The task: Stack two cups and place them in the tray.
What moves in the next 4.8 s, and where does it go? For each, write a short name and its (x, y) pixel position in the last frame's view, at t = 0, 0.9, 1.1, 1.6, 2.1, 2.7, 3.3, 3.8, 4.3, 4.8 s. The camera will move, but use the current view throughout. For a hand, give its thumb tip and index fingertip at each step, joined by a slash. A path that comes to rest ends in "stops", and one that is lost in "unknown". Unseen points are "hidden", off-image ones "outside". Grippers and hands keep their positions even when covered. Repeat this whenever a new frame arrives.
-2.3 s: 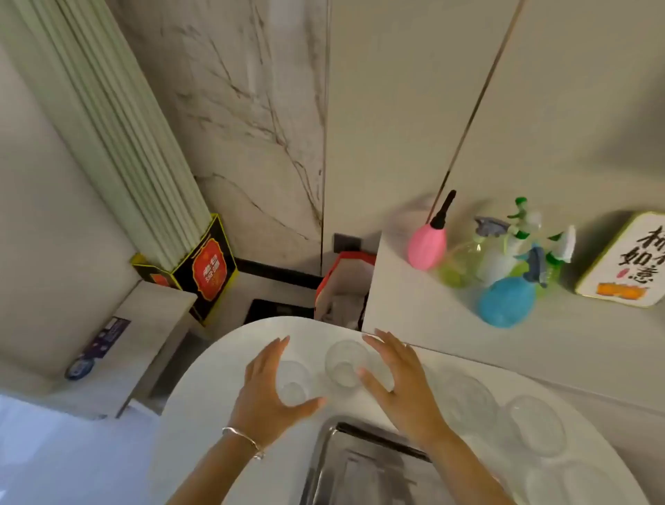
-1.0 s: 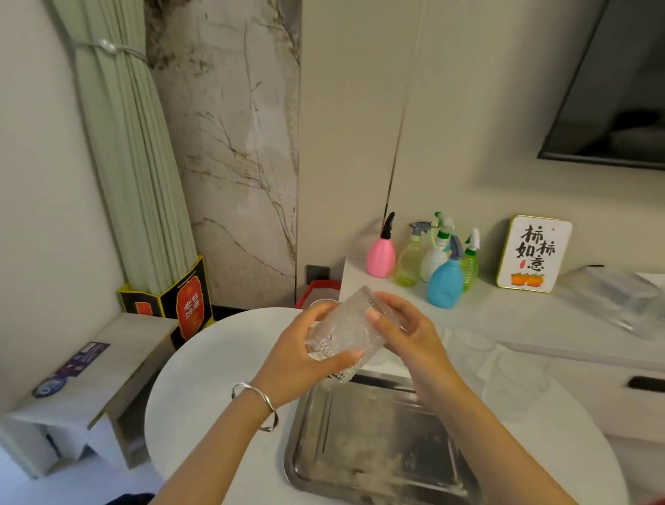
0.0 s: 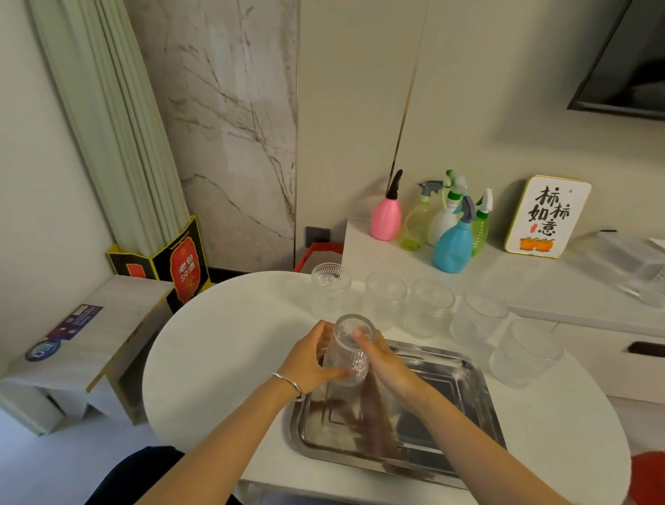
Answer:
clear ribbed glass cup: (330, 289) (334, 285) (335, 281) (396, 249) (426, 342) (402, 361) stops
clear ribbed glass cup: (383, 300) (383, 300) (383, 300) (383, 300) (383, 300) (383, 300) (383, 300) (387, 297) (406, 259) (485, 297)
left hand: (359, 373)/(344, 332) (348, 293)/(327, 258) (351, 290)/(328, 259) (379, 235)/(371, 230) (371, 332)/(369, 313) (371, 330)/(370, 314) (371, 323)/(369, 307) (405, 307)/(388, 265) (421, 249)/(399, 221) (450, 306)/(431, 275)
right hand: (353, 327)/(352, 321) (386, 275)/(380, 275) (386, 277)/(380, 277) (430, 242)/(406, 239) (421, 334)/(429, 301) (386, 353)/(396, 320) (385, 352)/(394, 321) (440, 295)/(430, 300) (452, 271)/(445, 267) (505, 297)/(507, 276)

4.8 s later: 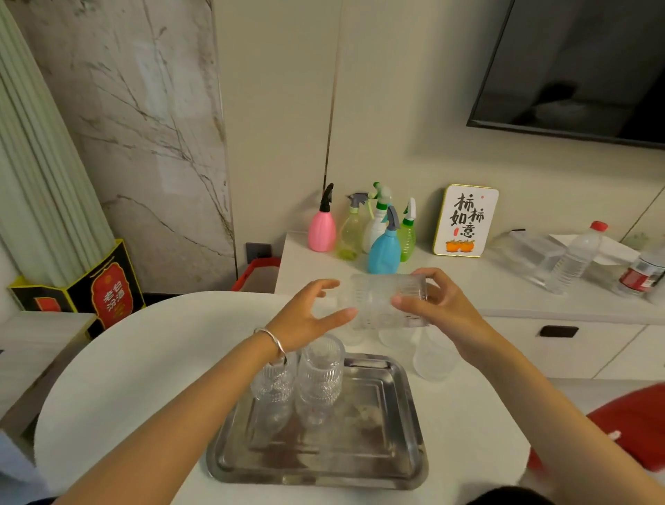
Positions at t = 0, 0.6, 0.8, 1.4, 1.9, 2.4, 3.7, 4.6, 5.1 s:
clear ribbed glass cup: (387, 301) (375, 373) (370, 376) stops
clear ribbed glass cup: (436, 354) (436, 354) (436, 354) (436, 354) (436, 354) (446, 322) (258, 431) (263, 420) (263, 420)
left hand: (353, 312)/(343, 284) (338, 374)/(332, 334) (338, 374)/(331, 333) (338, 372)/(331, 333) (356, 344)/(345, 310) (386, 328)/(374, 297) (265, 434)/(269, 378) (255, 390)/(252, 349) (362, 313)/(350, 279)
right hand: (394, 299)/(404, 279) (365, 383)/(366, 333) (360, 384)/(359, 333) (353, 385)/(351, 335) (412, 329)/(430, 298) (432, 317)/(462, 287) (267, 413)/(255, 413) (290, 388)/(287, 380) (393, 301)/(399, 288)

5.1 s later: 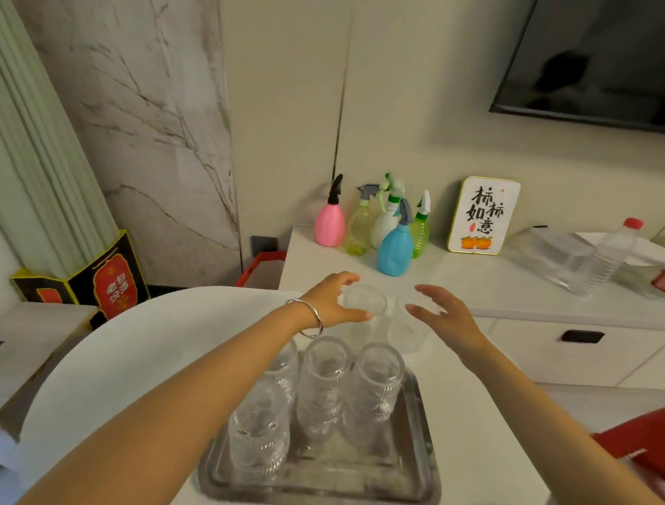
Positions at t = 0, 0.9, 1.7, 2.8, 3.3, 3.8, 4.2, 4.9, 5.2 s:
clear ribbed glass cup: (363, 313) (378, 263) (345, 391) (324, 434) stops
clear ribbed glass cup: (412, 322) (412, 322) (412, 322) (412, 322) (412, 322) (416, 322) (424, 311) (443, 358) (436, 416)
left hand: (371, 315)/(359, 277) (384, 256)/(365, 220) (294, 385)/(293, 341) (294, 382)/(294, 341) (327, 330)/(330, 314) (433, 324)/(413, 283) (443, 312)/(417, 276) (412, 373)/(397, 325) (360, 413)/(348, 347)
right hand: (405, 303)/(412, 288) (413, 266)/(399, 254) (340, 410)/(347, 338) (307, 450)/(310, 380) (368, 369)/(368, 340) (448, 323)/(435, 314) (454, 318)/(441, 313) (469, 357)/(445, 331) (444, 419)/(446, 354)

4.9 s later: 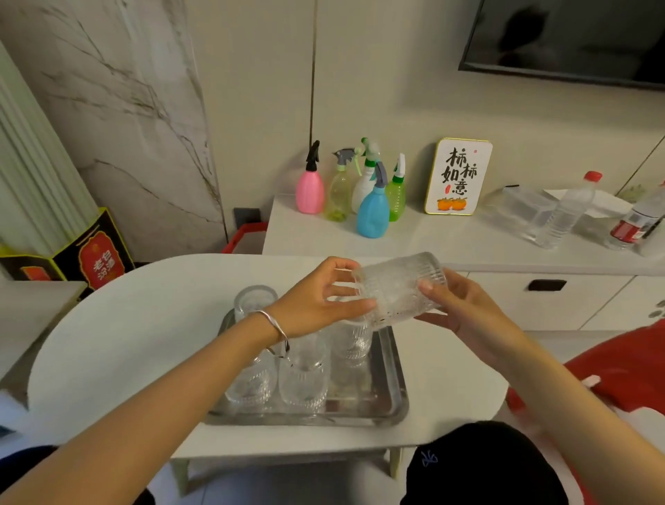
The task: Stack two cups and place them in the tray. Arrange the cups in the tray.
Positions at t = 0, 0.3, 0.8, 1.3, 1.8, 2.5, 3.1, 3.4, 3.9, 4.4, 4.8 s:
clear ribbed glass cup: (351, 335) (351, 335) (351, 335) (351, 335) (351, 335) (350, 319) stops
clear ribbed glass cup: (401, 289) (393, 336) (365, 370) (357, 374) stops
left hand: (374, 303)/(363, 267) (334, 345)/(324, 295) (328, 349)/(321, 299) (329, 348)/(320, 299) (248, 371)/(231, 297) (266, 398)/(251, 308) (266, 374)/(234, 284) (307, 392)/(314, 310) (307, 385)/(313, 310) (298, 392)/(299, 291) (252, 395)/(263, 296)
right hand: (421, 286)/(405, 270) (399, 336)/(404, 286) (355, 382)/(367, 325) (347, 384)/(357, 328) (342, 404)/(374, 312) (342, 403)/(351, 324) (338, 395)/(375, 302) (338, 391)/(324, 321) (340, 393)/(324, 324) (336, 392)/(333, 307) (353, 392)/(344, 304)

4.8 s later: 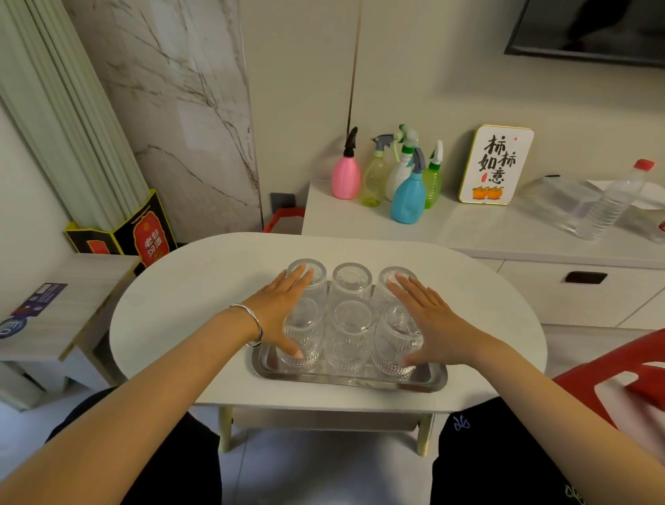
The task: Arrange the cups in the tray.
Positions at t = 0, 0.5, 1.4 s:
left hand: (302, 355)/(312, 268) (305, 355)/(315, 268) (360, 289)/(351, 256)
right hand: (395, 359)/(388, 278) (393, 361)/(388, 279) (376, 250)/(384, 212)

